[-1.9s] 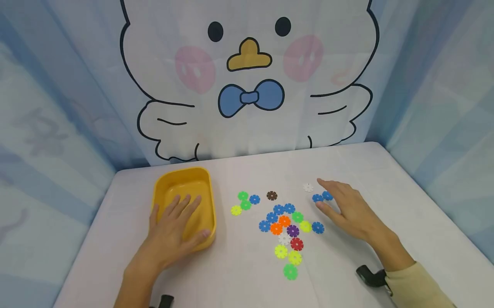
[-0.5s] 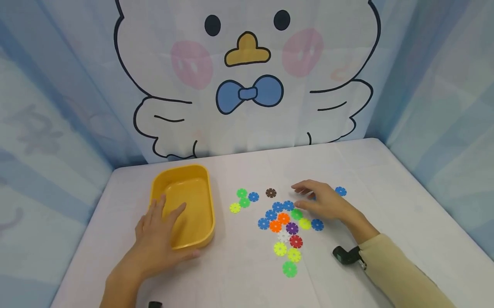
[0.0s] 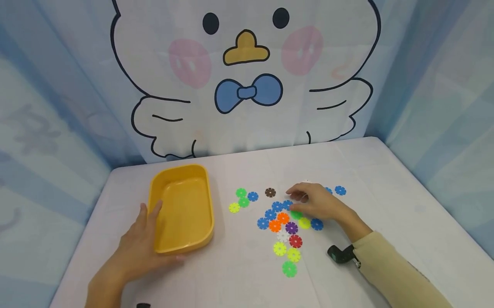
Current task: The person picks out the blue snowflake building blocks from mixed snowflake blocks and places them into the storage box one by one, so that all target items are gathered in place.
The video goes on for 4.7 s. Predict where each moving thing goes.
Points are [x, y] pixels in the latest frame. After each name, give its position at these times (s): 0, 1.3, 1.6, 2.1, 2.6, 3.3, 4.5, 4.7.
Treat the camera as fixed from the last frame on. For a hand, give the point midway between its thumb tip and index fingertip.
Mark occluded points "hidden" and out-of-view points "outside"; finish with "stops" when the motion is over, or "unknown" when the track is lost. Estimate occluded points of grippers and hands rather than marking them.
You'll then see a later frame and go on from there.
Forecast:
yellow plastic storage box: [182, 208] [195, 199] [196, 200] [195, 200] [195, 199] [196, 200] [201, 197] [201, 197]
blue snowflake block: [287, 204] [288, 203] [290, 203] [287, 195] [288, 182] [282, 183] [258, 176] [253, 177]
left hand: [175, 225] [182, 211] stops
right hand: [289, 201] [288, 204] [286, 204] [283, 197] [283, 185] [278, 184] [254, 180] [249, 180]

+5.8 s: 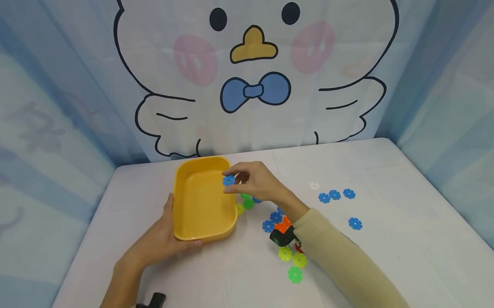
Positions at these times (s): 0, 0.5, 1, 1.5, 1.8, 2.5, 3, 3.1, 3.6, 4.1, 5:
blue snowflake block: [228, 181] [218, 176] [204, 174] [200, 173] [198, 176] [189, 169] [190, 171] [191, 174] [189, 181] [189, 184] hidden
right hand: [226, 183] [216, 178] [203, 177] [198, 175] [196, 177] [186, 171] [188, 173] [187, 176] [186, 183] [190, 183] [181, 181]

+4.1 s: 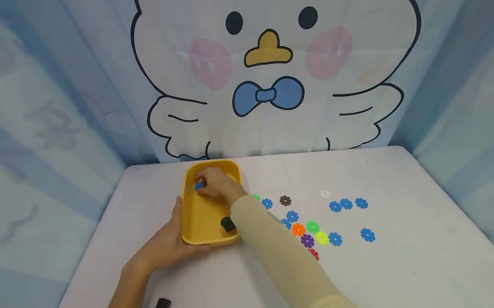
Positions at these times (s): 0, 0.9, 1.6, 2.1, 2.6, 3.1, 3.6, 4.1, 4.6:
right hand: [199, 186] [191, 184] [200, 188] [224, 191] [263, 192] [281, 209] [308, 217] [339, 221] [364, 230]

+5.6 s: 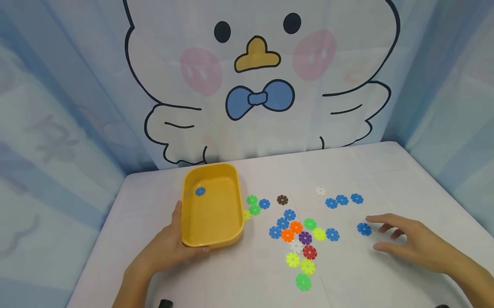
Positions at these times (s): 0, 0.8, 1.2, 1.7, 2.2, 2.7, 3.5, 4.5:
blue snowflake block: [364, 229] [366, 231] [368, 232] [372, 230] [369, 226] [361, 222] [329, 200] [284, 175]
right hand: [368, 233] [361, 230] [364, 232] [364, 231] [361, 230] [354, 224] [324, 204] [282, 180]

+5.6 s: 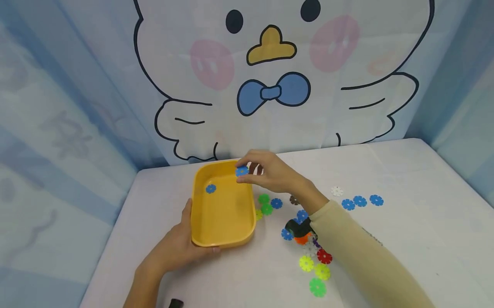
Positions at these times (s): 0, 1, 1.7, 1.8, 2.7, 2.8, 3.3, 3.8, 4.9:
blue snowflake block: [242, 172] [209, 175] [194, 170] [196, 171] [209, 193] [210, 194] [210, 191] [210, 188] [211, 184]
right hand: [240, 175] [205, 178] [192, 175] [193, 175] [207, 198] [207, 198] [209, 194] [208, 191] [219, 189]

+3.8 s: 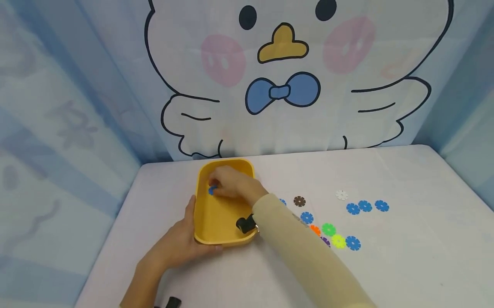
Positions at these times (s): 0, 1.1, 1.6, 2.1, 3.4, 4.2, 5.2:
right hand: [213, 189] [225, 188] [247, 189] [275, 190] [340, 210] [347, 236] [353, 243]

